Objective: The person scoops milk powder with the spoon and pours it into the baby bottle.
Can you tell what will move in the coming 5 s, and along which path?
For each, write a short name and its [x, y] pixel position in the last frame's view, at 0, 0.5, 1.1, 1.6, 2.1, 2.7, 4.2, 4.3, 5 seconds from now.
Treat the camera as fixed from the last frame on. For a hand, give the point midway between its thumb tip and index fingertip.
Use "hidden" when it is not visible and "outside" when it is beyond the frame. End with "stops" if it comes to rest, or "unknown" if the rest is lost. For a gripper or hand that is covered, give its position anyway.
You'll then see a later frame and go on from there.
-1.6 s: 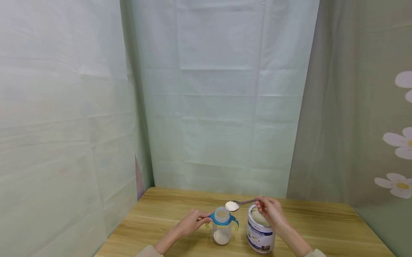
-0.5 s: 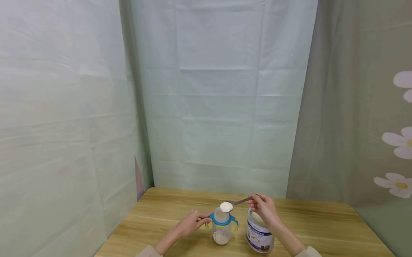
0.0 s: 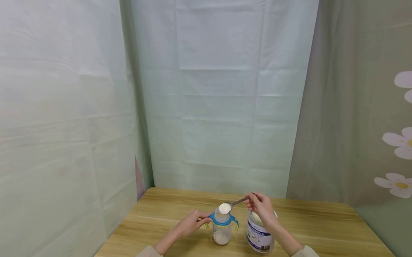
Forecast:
metal spoon: [236, 203] [233, 204] [230, 208] [228, 209] [228, 212] [230, 210] [245, 200] [246, 200] [252, 199]
right hand: [241, 196] [234, 197] [226, 203] [223, 207] [220, 215] [226, 211] [249, 197] [250, 197] [256, 196]

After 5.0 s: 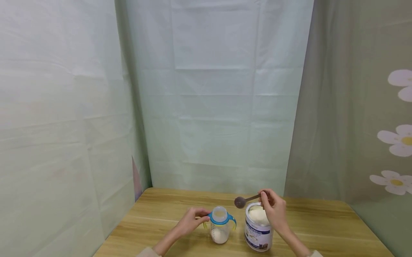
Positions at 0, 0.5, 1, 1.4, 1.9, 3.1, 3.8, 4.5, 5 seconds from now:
metal spoon: [250, 198] [253, 199] [257, 199] [258, 200] [262, 202] [257, 206] [258, 209] [265, 209] [267, 208]
right hand: [254, 195] [257, 193] [260, 193] [261, 193] [263, 194] [255, 201] [257, 202] [268, 205] [275, 204]

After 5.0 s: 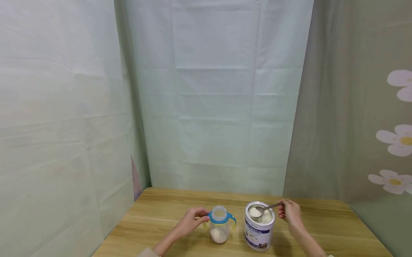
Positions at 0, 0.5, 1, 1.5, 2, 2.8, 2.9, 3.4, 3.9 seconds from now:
metal spoon: [267, 208] [270, 209] [270, 207] [269, 205] [268, 204] [265, 202] [264, 201] [261, 201] [257, 200]
right hand: [274, 203] [276, 208] [276, 206] [275, 204] [274, 203] [271, 200] [271, 200] [268, 199] [264, 199]

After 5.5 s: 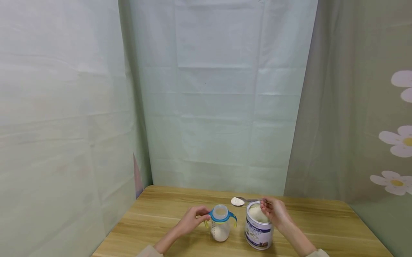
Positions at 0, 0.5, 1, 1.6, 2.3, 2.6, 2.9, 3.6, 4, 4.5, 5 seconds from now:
metal spoon: [248, 201] [247, 201] [244, 202] [241, 203] [237, 202] [235, 202] [233, 203] [231, 205] [229, 207] stops
right hand: [257, 200] [255, 200] [252, 201] [248, 200] [242, 197] [239, 197] [236, 197] [230, 200] [223, 207] [220, 216] [225, 213]

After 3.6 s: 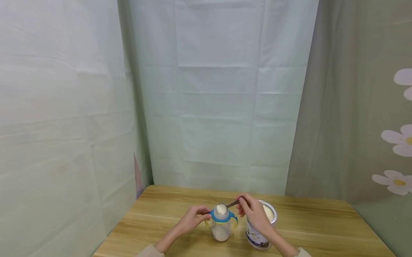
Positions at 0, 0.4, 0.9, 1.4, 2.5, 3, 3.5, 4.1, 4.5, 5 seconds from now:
metal spoon: [231, 205] [229, 208] [226, 211] [229, 210] [244, 200] [250, 199] [257, 198] [264, 198] [267, 199] [270, 201]
right hand: [230, 200] [223, 207] [220, 216] [225, 213] [245, 199] [251, 197] [261, 195] [269, 193] [272, 194] [265, 198]

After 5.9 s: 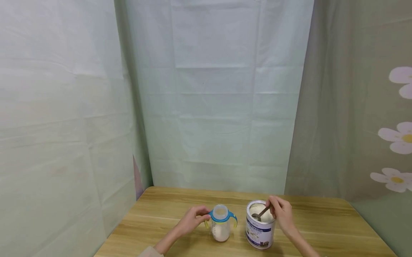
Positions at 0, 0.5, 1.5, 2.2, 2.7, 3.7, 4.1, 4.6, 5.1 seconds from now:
metal spoon: [263, 212] [268, 210] [271, 207] [270, 205] [269, 205] [268, 203] [267, 202] [265, 201] [262, 200]
right hand: [263, 202] [275, 201] [279, 204] [278, 202] [277, 201] [276, 199] [276, 199] [273, 198] [270, 196]

